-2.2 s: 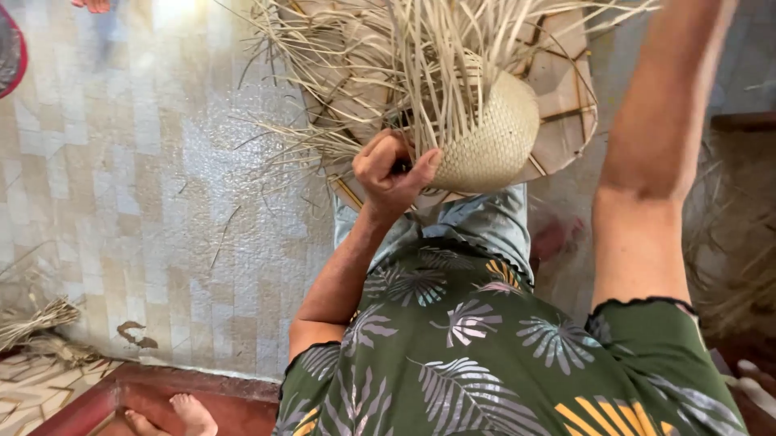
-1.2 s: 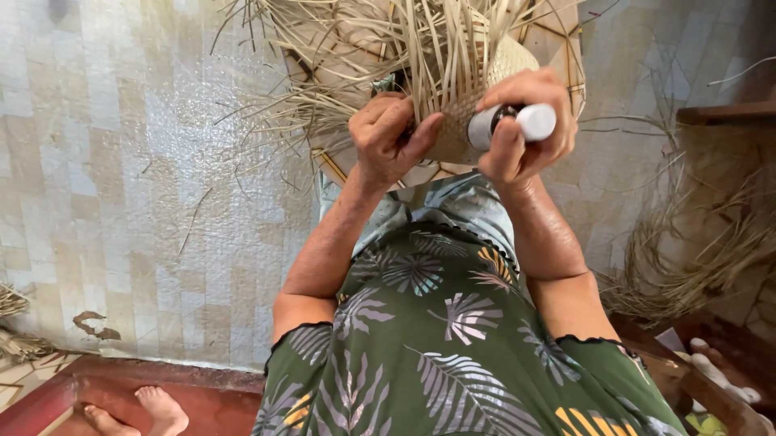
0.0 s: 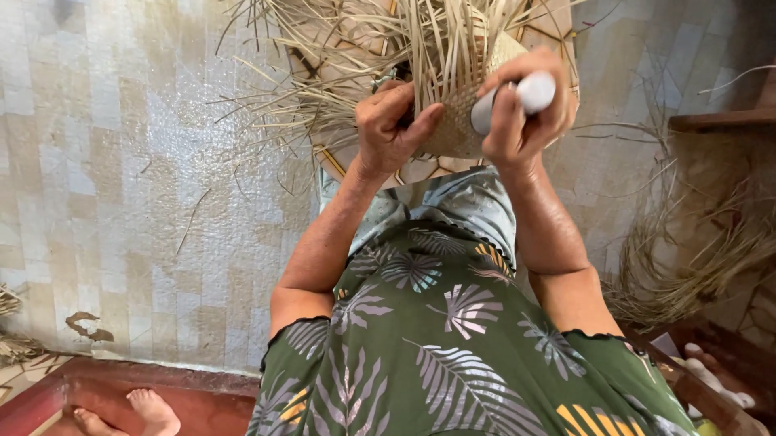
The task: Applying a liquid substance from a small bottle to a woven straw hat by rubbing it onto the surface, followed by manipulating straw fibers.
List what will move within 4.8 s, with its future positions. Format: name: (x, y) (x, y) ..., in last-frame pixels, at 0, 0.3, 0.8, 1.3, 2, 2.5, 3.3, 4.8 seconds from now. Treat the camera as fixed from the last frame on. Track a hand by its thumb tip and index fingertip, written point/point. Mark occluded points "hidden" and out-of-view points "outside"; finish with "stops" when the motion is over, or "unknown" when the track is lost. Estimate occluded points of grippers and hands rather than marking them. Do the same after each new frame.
small brown bottle with white cap: (507, 105) (514, 162) (519, 119) (518, 85) (528, 131) (537, 83) (529, 144) (548, 49)
left hand: (441, 109)/(429, 85) (438, 106)/(427, 104) (440, 108)/(430, 93) (443, 106)/(430, 91) (436, 109)/(425, 94) (443, 108)/(414, 115) (439, 111)/(429, 94) (439, 106)/(431, 76)
right hand: (508, 92)/(498, 91) (523, 160)/(515, 140) (537, 117)/(516, 102) (527, 61)/(504, 70) (535, 121)/(518, 110) (558, 73)/(533, 67) (533, 131)/(518, 118) (569, 2)/(553, 8)

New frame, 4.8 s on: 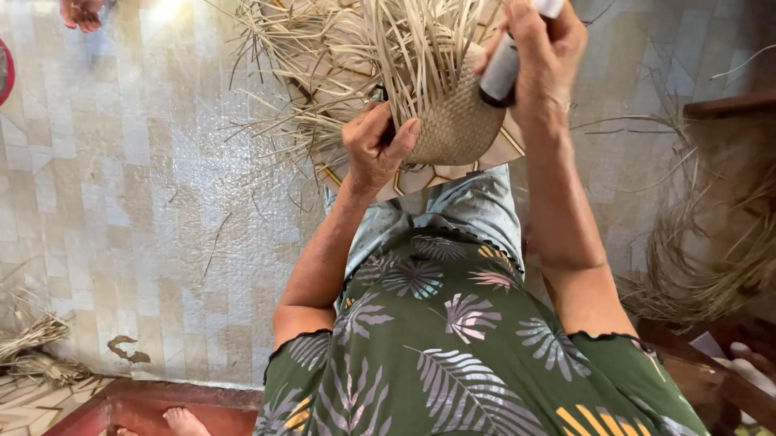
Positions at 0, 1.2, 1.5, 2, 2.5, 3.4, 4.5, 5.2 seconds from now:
small brown bottle with white cap: (509, 58) (500, 85) (503, 86) (496, 90) (494, 99) (480, 107) (470, 122) (461, 119)
left hand: (417, 119)/(407, 92) (417, 121)/(404, 110) (418, 120)/(408, 113) (417, 121)/(395, 136) (418, 121)/(408, 95) stops
right hand: (520, 15)/(509, 21) (468, 83)/(492, 80) (464, 83)/(493, 83) (467, 90)/(488, 81) (461, 97)/(485, 87) (453, 102)/(471, 94) (443, 113)/(464, 109) (441, 110)/(459, 108)

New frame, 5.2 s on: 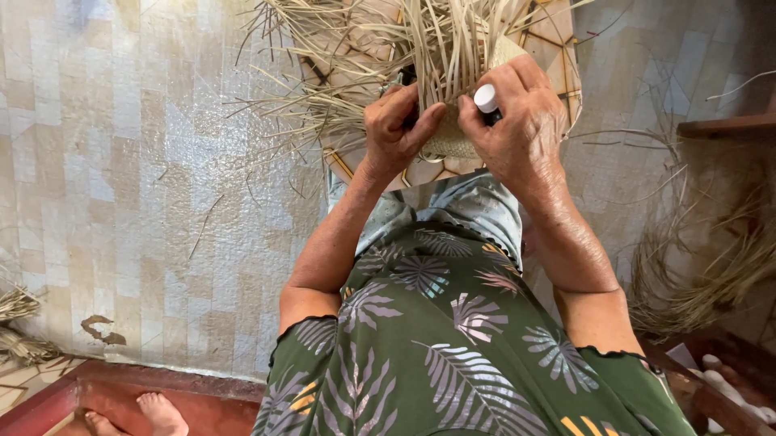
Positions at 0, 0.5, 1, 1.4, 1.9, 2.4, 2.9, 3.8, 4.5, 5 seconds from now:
small brown bottle with white cap: (489, 107) (483, 114) (482, 126) (471, 119) (464, 127) (463, 132) (455, 135) (530, 86) (535, 131) (545, 95)
left hand: (442, 107)/(434, 79) (415, 107)/(431, 80) (417, 101)/(431, 82) (418, 101)/(430, 84) (419, 99)/(422, 108) (419, 97)/(419, 110) (418, 96)/(410, 118) (423, 97)/(430, 89) (427, 93)/(424, 104) (426, 90)/(431, 98)
right hand: (468, 96)/(488, 95) (460, 103)/(478, 103) (457, 113)/(476, 113) (455, 106)/(471, 108) (451, 114)/(464, 115) (440, 121)/(463, 121) (443, 126)/(456, 122) (586, 87)/(520, 69) (569, 133)/(539, 115) (587, 87)/(545, 76)

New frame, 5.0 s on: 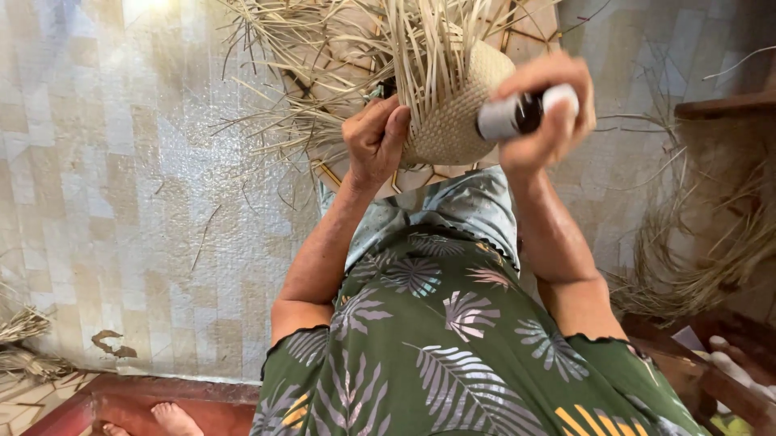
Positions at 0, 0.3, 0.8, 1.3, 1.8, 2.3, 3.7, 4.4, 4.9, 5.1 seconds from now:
small brown bottle with white cap: (521, 114) (519, 89) (501, 138) (479, 179) (470, 193) (470, 193) (476, 110) (500, 131) (499, 105) (512, 173)
unfinished woven straw hat: (457, 93) (456, 94) (457, 94) (447, 100) (448, 102) (450, 100) (440, 95) (452, 88) (452, 86) (458, 90)
left hand: (404, 110)/(411, 114) (403, 112)/(411, 103) (404, 112)/(411, 99) (400, 111)/(399, 124) (401, 112)/(406, 118) (403, 111)/(407, 122) (406, 111)/(403, 129) (403, 107)/(412, 98) (407, 108)/(402, 131) (407, 106)/(401, 131)
right hand: (562, 107)/(520, 94) (557, 73)/(517, 66) (526, 142)/(498, 118) (494, 193)/(483, 162) (481, 210)/(473, 175) (482, 207)/(474, 174) (499, 111)/(469, 93) (527, 144)/(499, 115) (527, 106)/(493, 90) (530, 179)/(513, 151)

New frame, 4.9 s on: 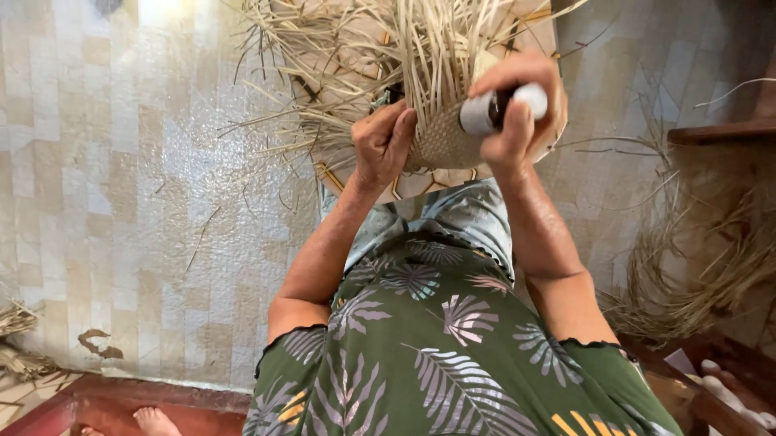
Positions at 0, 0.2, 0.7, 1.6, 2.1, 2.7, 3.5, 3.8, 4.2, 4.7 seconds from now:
small brown bottle with white cap: (497, 110) (508, 177) (518, 158) (516, 74) (504, 85) (492, 95) (483, 181) (478, 114) (494, 131) (529, 161)
left hand: (411, 113)/(404, 135) (410, 111)/(403, 135) (410, 111)/(404, 133) (405, 115)/(415, 106) (406, 114)/(416, 108) (410, 111)/(402, 134) (411, 111)/(416, 110) (413, 111)/(406, 133) (412, 111)/(411, 125) (405, 180)/(391, 97)
right hand: (523, 111)/(492, 97) (525, 182)/(510, 157) (540, 158)/(521, 139) (551, 57)/(505, 65) (535, 77)/(494, 74) (513, 92)/(488, 81) (491, 193)/(483, 162) (497, 116)/(476, 97) (511, 133)/(490, 114) (534, 131)/(523, 119)

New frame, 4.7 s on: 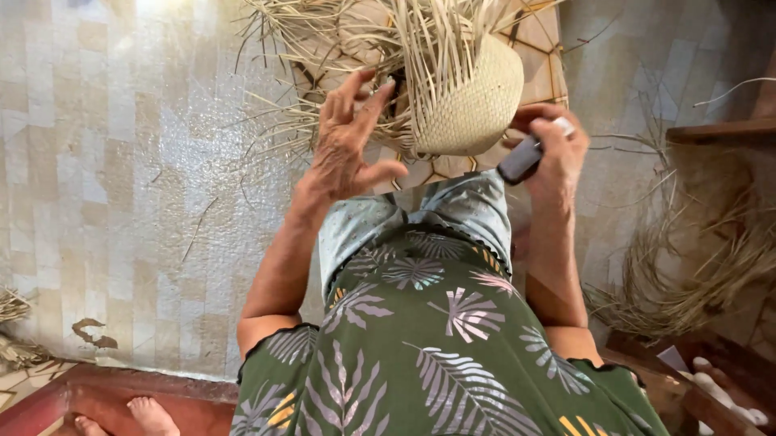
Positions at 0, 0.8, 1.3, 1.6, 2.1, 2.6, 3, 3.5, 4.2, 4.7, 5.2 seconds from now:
small brown bottle with white cap: (529, 155) (512, 168) (536, 167) (543, 180) (514, 158) (470, 134) (463, 134) (464, 136) (456, 132) (492, 136) (479, 141)
unfinished woven straw hat: (463, 87) (468, 90) (473, 91) (479, 98) (466, 97) (446, 94) (445, 93) (448, 93) (452, 90) (453, 96) (458, 100)
left hand: (405, 172)/(393, 89) (412, 79)/(415, 85) (368, 147)/(405, 68) (391, 125)/(383, 103) (417, 99)/(419, 99) (408, 98)/(399, 122) (407, 100)/(396, 124) (410, 100)/(398, 125) (411, 95)/(397, 120) (412, 95)/(397, 121) (419, 98)/(401, 128)
right hand: (534, 125)/(524, 113) (505, 136)/(501, 132) (545, 138)/(529, 142) (561, 143)/(537, 147) (506, 125)/(515, 136) (438, 121)/(463, 117) (438, 122)/(457, 120) (435, 127)/(458, 121) (436, 126)/(455, 119) (485, 107)/(489, 110) (503, 140)/(477, 122)

